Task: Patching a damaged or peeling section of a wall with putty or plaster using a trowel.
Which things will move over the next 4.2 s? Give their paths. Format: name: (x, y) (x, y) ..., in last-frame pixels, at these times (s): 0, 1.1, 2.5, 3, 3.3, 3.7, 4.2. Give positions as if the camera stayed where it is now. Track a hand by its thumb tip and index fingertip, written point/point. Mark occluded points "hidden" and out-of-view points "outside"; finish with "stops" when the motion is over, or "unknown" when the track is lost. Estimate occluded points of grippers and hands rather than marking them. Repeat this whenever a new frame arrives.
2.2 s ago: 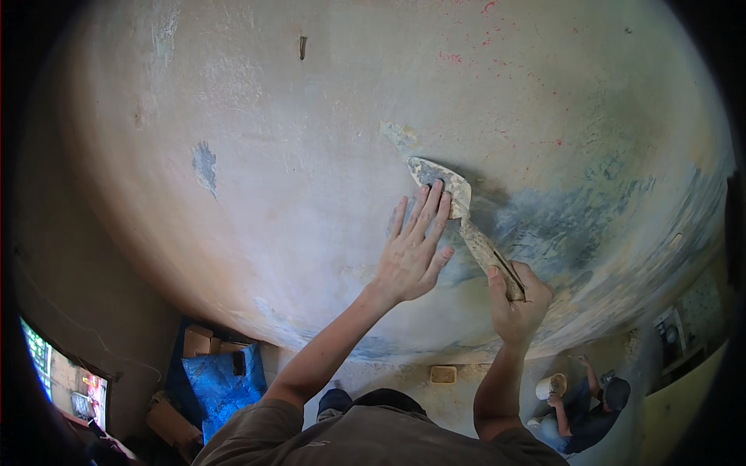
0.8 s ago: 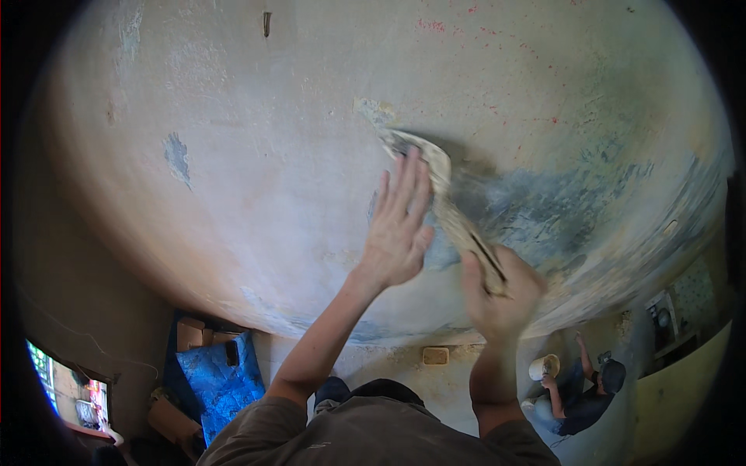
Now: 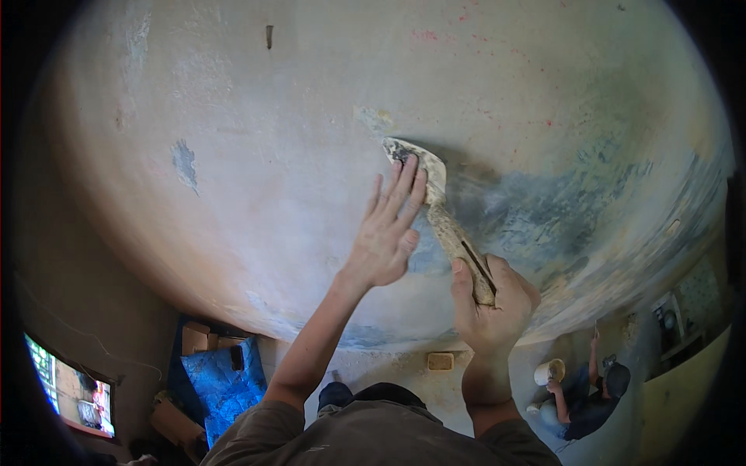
pointed trowel with wooden handle: (436, 207) (439, 208) (424, 202) (427, 203) (428, 204) (408, 196) (412, 191)
right hand: (449, 262)/(469, 269) (455, 260)/(467, 265) (448, 257)/(465, 272) (444, 255)/(460, 273) (445, 254)/(462, 274) (432, 252)/(453, 271) (442, 246)/(452, 252)

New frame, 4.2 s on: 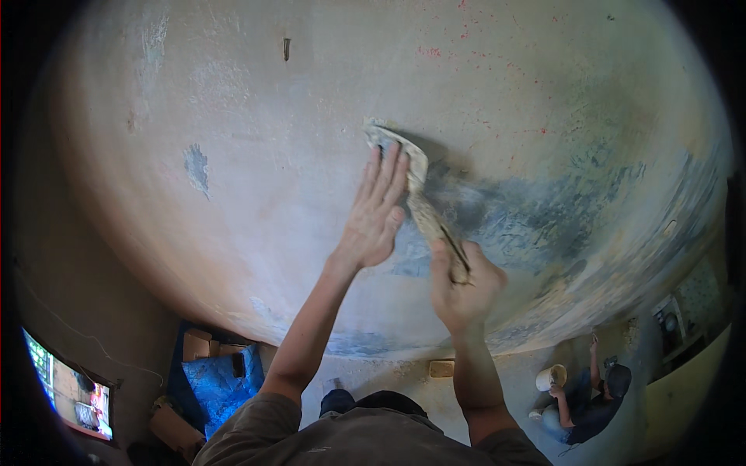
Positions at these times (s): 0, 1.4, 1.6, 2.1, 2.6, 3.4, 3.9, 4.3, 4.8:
pointed trowel with wooden handle: (415, 196) (414, 204) (418, 205) (410, 197) (404, 201) (377, 213) (383, 220) (379, 221) (372, 220)
left hand: (403, 207)/(403, 154) (398, 220)/(401, 166) (402, 218)/(402, 165) (403, 218)/(399, 163) (395, 213)/(396, 159) (370, 216)/(375, 164) unknown
right hand: (443, 245)/(452, 251) (429, 255)/(445, 263) (437, 259)/(452, 268) (435, 256)/(448, 267) (421, 258)/(436, 263) (381, 276)/(391, 281) (389, 277)/(387, 293) (381, 279)/(379, 293) (374, 279)/(374, 293)

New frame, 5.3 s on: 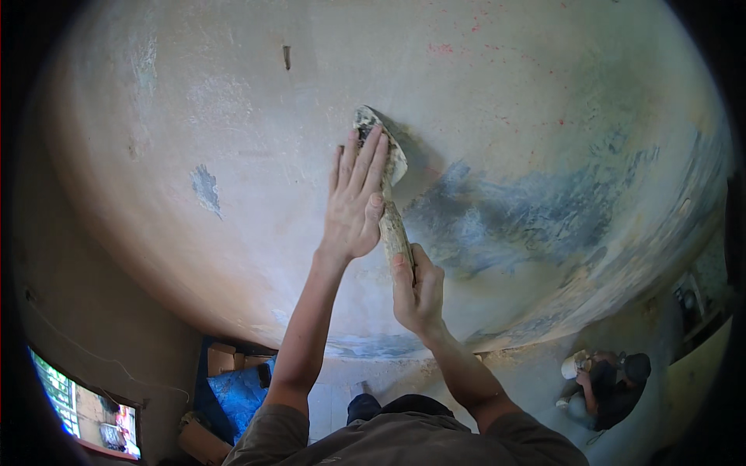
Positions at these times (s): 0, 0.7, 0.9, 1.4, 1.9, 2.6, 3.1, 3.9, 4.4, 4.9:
pointed trowel with wooden handle: (387, 192) (419, 352) (437, 356) (459, 351) (469, 364) (470, 282) (468, 251) (463, 259) (468, 259) (472, 259)
left hand: (387, 201)/(383, 144) (389, 295)/(388, 291) (399, 298)/(402, 309) (428, 301)/(429, 307) (425, 318)/(425, 318) (425, 301)/(420, 266) (449, 261)/(444, 224) (423, 233)/(413, 210) (440, 228)/(439, 242) (444, 220)/(447, 241)
right hand: (396, 261)/(397, 273) (441, 388)/(439, 385) (456, 391)/(455, 390) (469, 385)/(473, 386) (489, 395)/(493, 393) (497, 322)/(489, 322) (494, 301)/(483, 301) (477, 302)/(470, 294) (482, 306)/(479, 298) (483, 308)/(487, 298)

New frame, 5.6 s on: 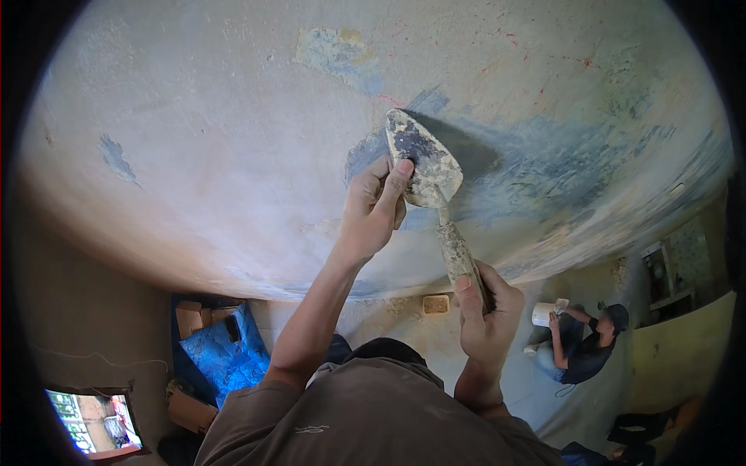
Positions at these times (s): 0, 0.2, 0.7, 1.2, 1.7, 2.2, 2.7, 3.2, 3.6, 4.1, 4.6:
pointed trowel with wooden handle: (444, 216) (441, 221) (441, 211) (430, 221) (425, 208) (422, 201) (423, 222) (426, 220) (421, 201) (419, 226) (423, 219)
left hand: (408, 161)/(415, 186) (406, 166)/(415, 188) (406, 161)/(418, 180) (395, 162)/(412, 178) (394, 149)/(411, 165) (386, 142)/(403, 168) (394, 159)/(410, 179) (397, 156)/(413, 179) (385, 127)/(409, 152) (393, 159)/(407, 174) (395, 146)/(412, 175)
right hand: (458, 282)/(460, 269) (451, 278)/(453, 265) (452, 279)/(452, 268) (440, 286)/(442, 274) (432, 272)/(434, 261) (430, 278)/(431, 266) (431, 283)/(430, 273) (432, 287)/(430, 278) (427, 272)/(425, 260) (430, 284)/(424, 280) (431, 279)/(423, 278)

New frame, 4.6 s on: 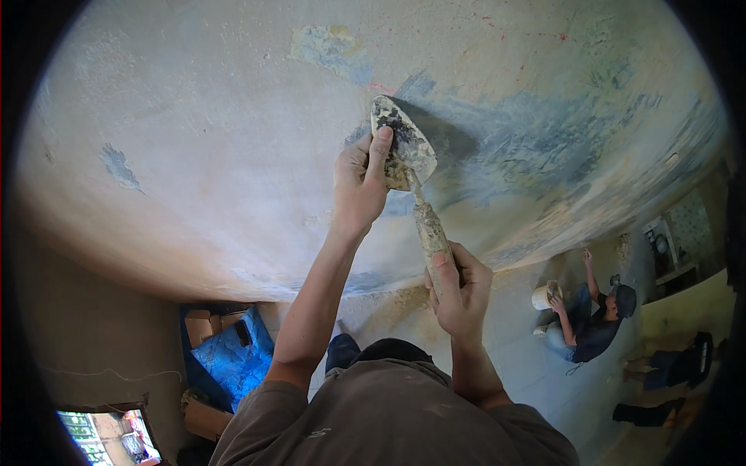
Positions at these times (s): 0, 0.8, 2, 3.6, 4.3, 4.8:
pointed trowel with wooden handle: (420, 198) (416, 204) (409, 171) (441, 281) (482, 163) (477, 154)
left hand: (387, 130)/(406, 157) (382, 125)/(400, 150) (372, 103)/(394, 132) (312, 123)/(286, 91) unknown
right hand: (433, 255)/(425, 256) (431, 255)/(422, 261) (424, 241)/(417, 249) (462, 317)/(464, 301) (521, 218)/(528, 199) (521, 211)/(533, 190)

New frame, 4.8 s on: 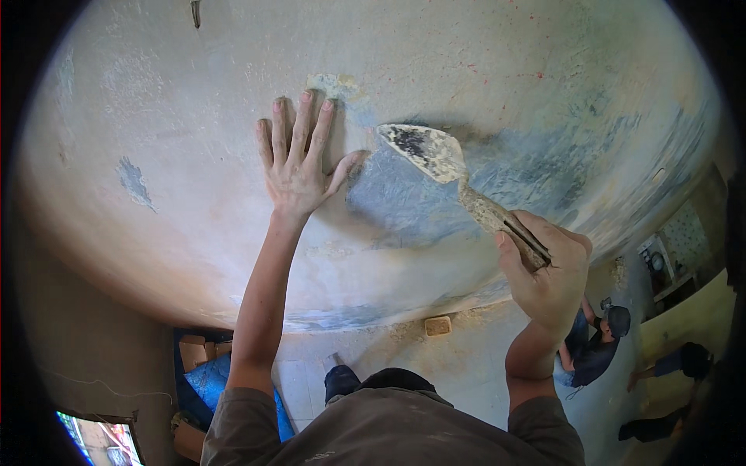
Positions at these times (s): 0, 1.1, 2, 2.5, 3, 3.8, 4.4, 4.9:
pointed trowel with wooden handle: (464, 188) (474, 167) (484, 155) (461, 156) (472, 152) (460, 158) (438, 183) (452, 180)
right hand: (503, 236)/(514, 217) (524, 209)/(537, 187) (526, 197)/(541, 189) (523, 193)/(537, 176) (540, 202)/(546, 170) (515, 186)/(535, 185) (483, 211)/(502, 205) (502, 225)/(516, 197)

